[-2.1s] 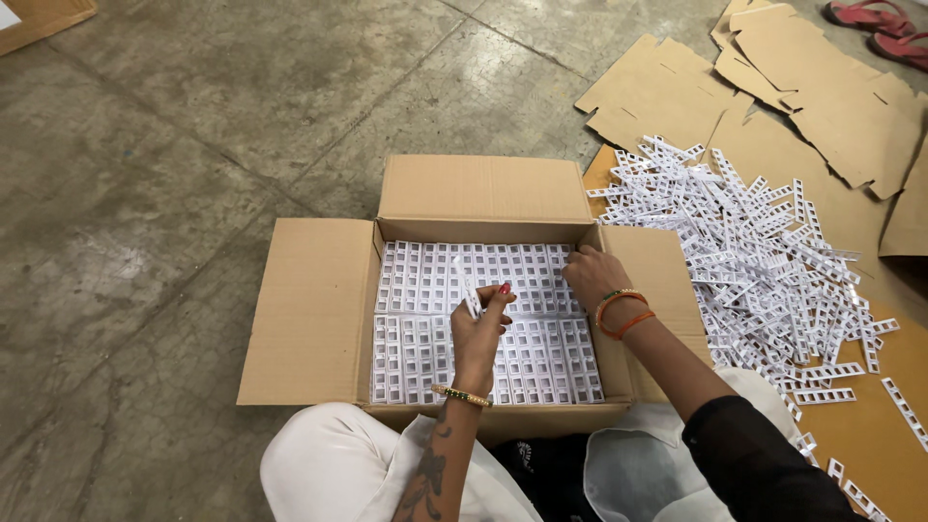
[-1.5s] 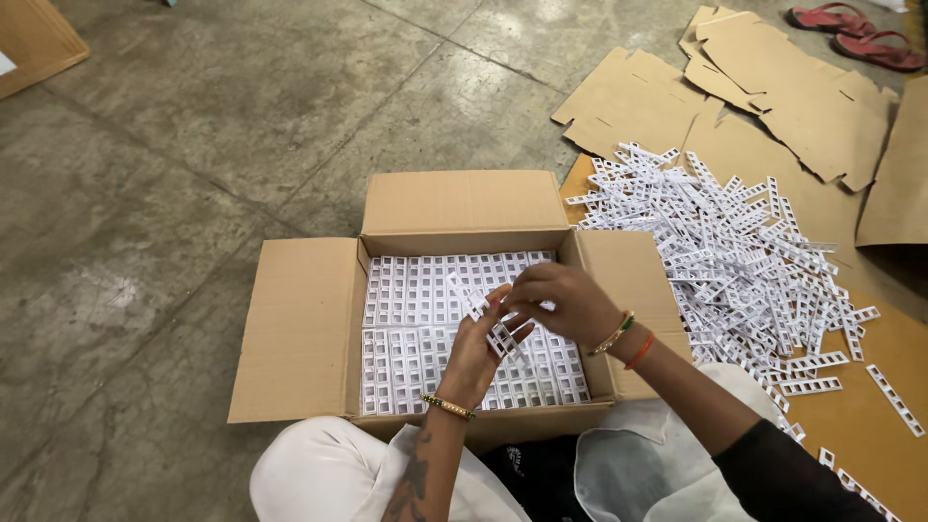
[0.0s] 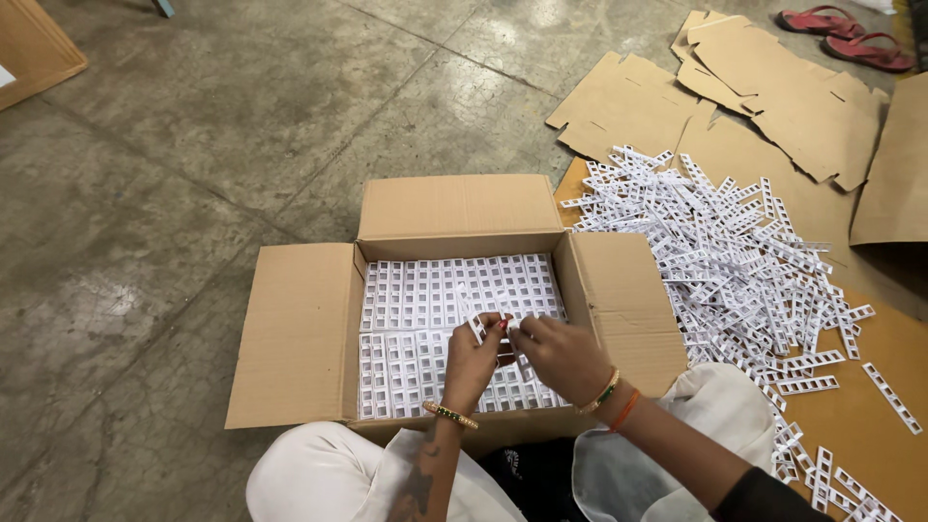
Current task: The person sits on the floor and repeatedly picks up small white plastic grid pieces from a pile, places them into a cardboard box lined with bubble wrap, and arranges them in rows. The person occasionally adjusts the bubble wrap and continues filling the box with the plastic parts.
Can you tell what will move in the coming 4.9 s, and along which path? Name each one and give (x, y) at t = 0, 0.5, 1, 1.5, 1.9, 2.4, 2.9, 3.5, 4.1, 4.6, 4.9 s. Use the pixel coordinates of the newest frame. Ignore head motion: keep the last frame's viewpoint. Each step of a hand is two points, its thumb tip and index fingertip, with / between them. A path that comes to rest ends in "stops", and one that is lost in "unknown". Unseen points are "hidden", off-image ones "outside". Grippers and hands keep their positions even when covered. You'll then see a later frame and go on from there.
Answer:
white plastic grid strip: (473, 318) (463, 312) (462, 303) (460, 303) (458, 312) (573, 366) (823, 384) hidden hidden hidden hidden
white plastic grid strip: (521, 352) (561, 289) (552, 284) (554, 284) (554, 284) (554, 284) hidden hidden hidden hidden hidden
left hand: (502, 321)/(511, 323) (487, 313)/(498, 310) (489, 308)/(503, 308) (486, 308)/(499, 307) (485, 313)/(496, 311) (567, 388)/(567, 363) (568, 397)/(570, 347) (524, 382)/(526, 366) (655, 422)/(660, 384) outside/(837, 345) outside
right hand: (525, 349)/(518, 340) (565, 289)/(566, 290) (559, 279)/(561, 282) (560, 281)/(563, 287) (552, 301)/(545, 290) (577, 377)/(573, 373) (822, 398)/(839, 382) outside outside outside outside

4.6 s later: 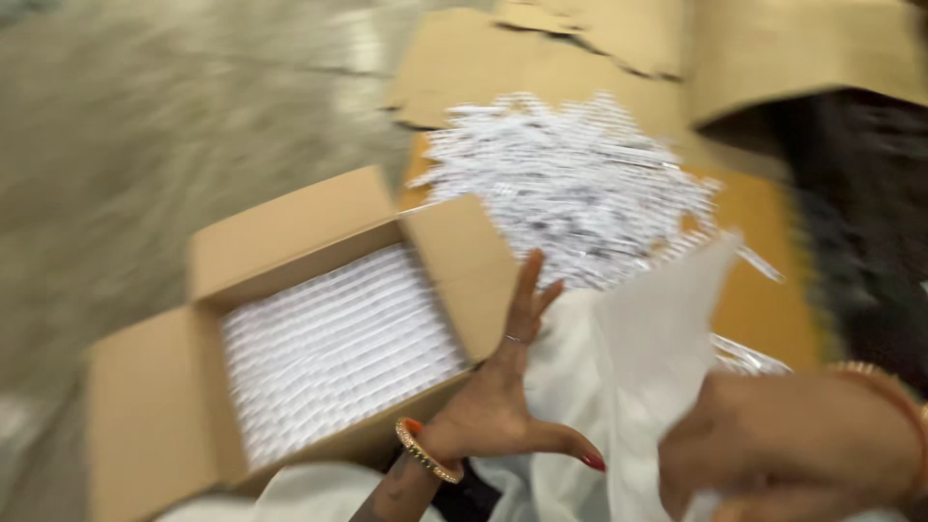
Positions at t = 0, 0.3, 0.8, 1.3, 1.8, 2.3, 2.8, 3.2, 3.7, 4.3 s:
white translucent wrap sheet: (664, 370) (522, 474) (425, 427) (330, 316) (324, 320) (318, 322) (328, 343) (340, 342) stops
left hand: (599, 474)/(531, 263) outside (266, 459)/(261, 447) (247, 345)/(242, 334) (228, 345)/(227, 331) (231, 350)/(196, 326) (237, 347)/(219, 337) (309, 383)/(261, 337) (311, 398)/(272, 336) (277, 352)/(247, 314)
right hand: outside/(700, 516) (621, 508)/(632, 484) (472, 281)/(467, 260) (408, 259)/(395, 233) (402, 257)/(393, 233) (391, 282)/(391, 262) (382, 381)/(370, 348) (400, 388)/(386, 372) (406, 352)/(401, 331) (720, 381)/(737, 376)

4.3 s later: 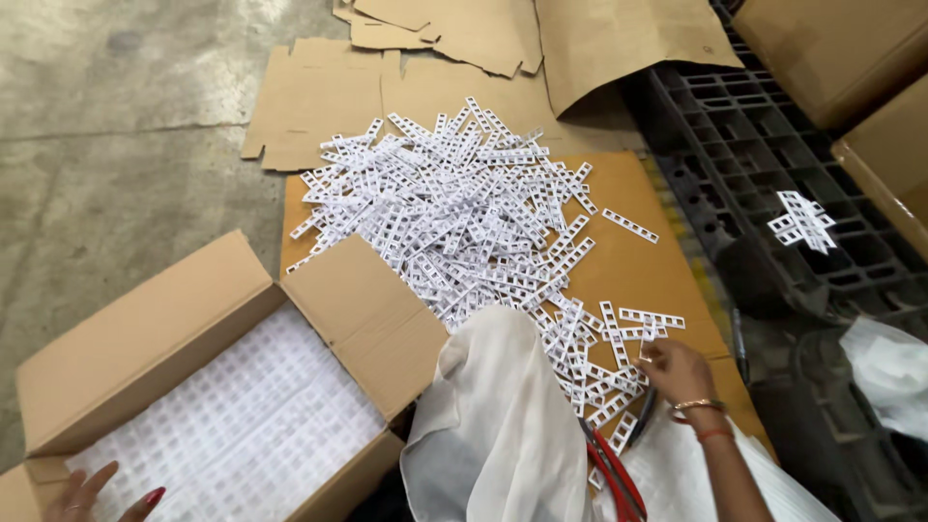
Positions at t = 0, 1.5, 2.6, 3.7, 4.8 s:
bunch of white plastic grid strips: hidden (419, 245) (483, 269) (483, 290) (505, 244)
left hand: (165, 475)/(113, 444) outside (429, 271)/(403, 259) (407, 277)/(430, 269) (438, 264)/(457, 256)
right hand: (632, 358)/(645, 348) (416, 254)/(401, 245) (507, 221)/(494, 225) (521, 245)/(512, 250) (500, 227)/(493, 239)

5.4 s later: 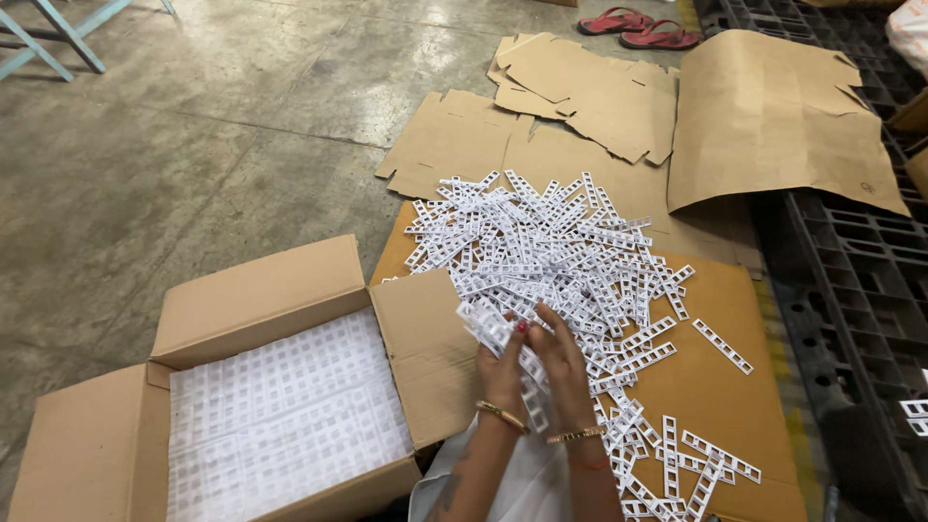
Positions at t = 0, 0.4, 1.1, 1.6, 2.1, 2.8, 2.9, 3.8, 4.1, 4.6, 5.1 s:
bunch of white plastic grid strips: (508, 355) (484, 337) (502, 340) (529, 373) (467, 342) (364, 405) (330, 404) (43, 460) (44, 454) (116, 431) (45, 476)
white plastic grid strip: hidden hidden hidden hidden hidden (370, 413) (348, 414) (181, 507) (180, 510) (168, 518) (168, 518)
white plastic grid strip: hidden hidden hidden hidden hidden hidden hidden (24, 404) (22, 397) (155, 369) (220, 478)
left hand: (524, 327)/(513, 317) (509, 324)/(494, 302) (537, 346)/(523, 325) (573, 378)/(558, 340) (509, 360)/(503, 339) (381, 425)/(386, 402) (338, 417)/(354, 409) (44, 442)/(75, 436) (44, 432)/(72, 430) (149, 416)/(156, 413) (56, 443)/(72, 443)
right hand: (535, 334)/(536, 306) (517, 389)/(527, 349) (583, 360)/(556, 346) (596, 360)/(561, 343) (545, 369)/(543, 340) (395, 394)/(382, 377) (383, 387)/(369, 374) (214, 468)/(220, 468) (212, 476)/(219, 464) (202, 394)/(200, 397) (224, 457)/(237, 445)

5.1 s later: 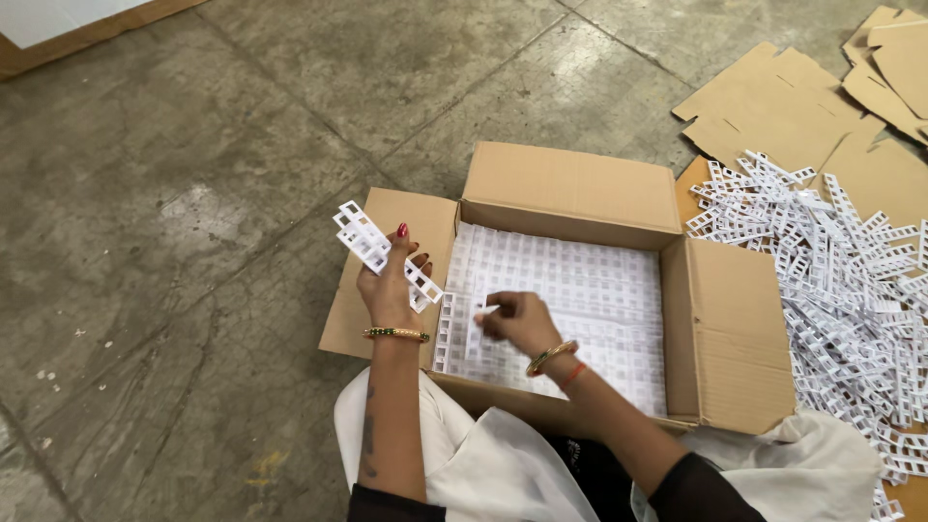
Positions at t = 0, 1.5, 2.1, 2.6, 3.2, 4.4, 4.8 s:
bunch of white plastic grid strips: (383, 254) (453, 251) (468, 259) (427, 244) (430, 244) (454, 249) (482, 269)
white plastic grid strip: (476, 328) (457, 342) stops
white plastic grid strip: hidden hidden (503, 270) (486, 341) (471, 338) stops
white plastic grid strip: hidden hidden hidden hidden hidden (482, 248) (516, 281)
left hand: (403, 232)/(402, 237) (466, 253)/(468, 242) (481, 270)/(485, 258) (452, 248)/(450, 243) (453, 249)/(452, 242) (483, 273)/(472, 261) (504, 310)/(493, 292)
right hand: (480, 312)/(484, 306) (512, 274)/(508, 273) (503, 279)/(506, 271) (489, 333)/(490, 331) (477, 338)/(480, 338) (498, 276)/(493, 270) (522, 268)/(530, 251)

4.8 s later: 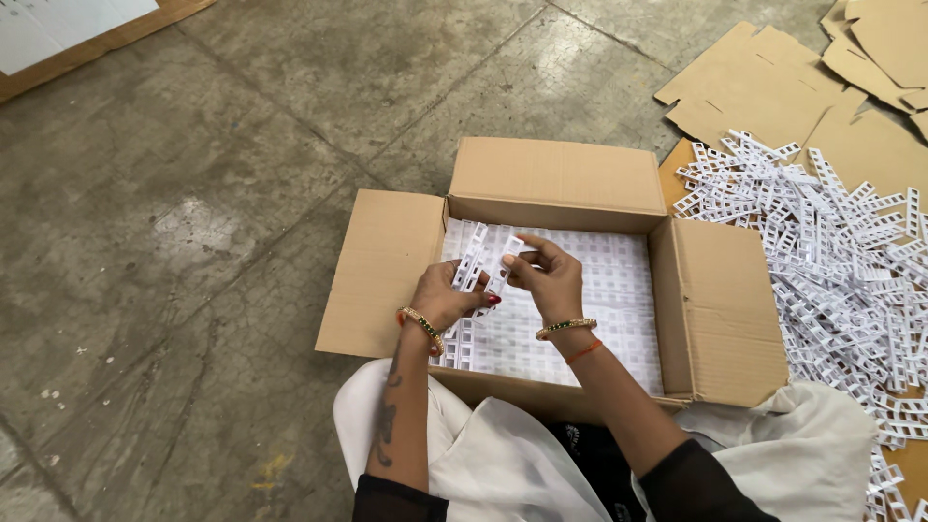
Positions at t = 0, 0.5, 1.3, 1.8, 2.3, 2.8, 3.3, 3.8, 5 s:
bunch of white plastic grid strips: (470, 261) (475, 270) (424, 242) (442, 248) (461, 256) (471, 261) (469, 258) (472, 260) (438, 249)
white plastic grid strip: (502, 270) (502, 285) (483, 328) (478, 331) stops
white plastic grid strip: hidden hidden hidden hidden hidden (495, 279) (498, 285) (494, 285) (506, 330)
left hand: (494, 300)/(483, 283) (493, 312)/(483, 296) (446, 259)/(444, 252) (463, 256)/(458, 244) (476, 271)/(487, 243) (499, 291)/(497, 270) (498, 280)/(495, 271) (492, 275)/(494, 270) (447, 244)/(453, 247)
right hand: (508, 258)/(516, 240) (510, 273)/(516, 257) (487, 306)/(485, 296) (482, 306)/(483, 304) (504, 255)/(500, 243) (514, 243)/(510, 237) (534, 237)/(518, 240) (530, 242)/(524, 248) (518, 288)/(508, 287)

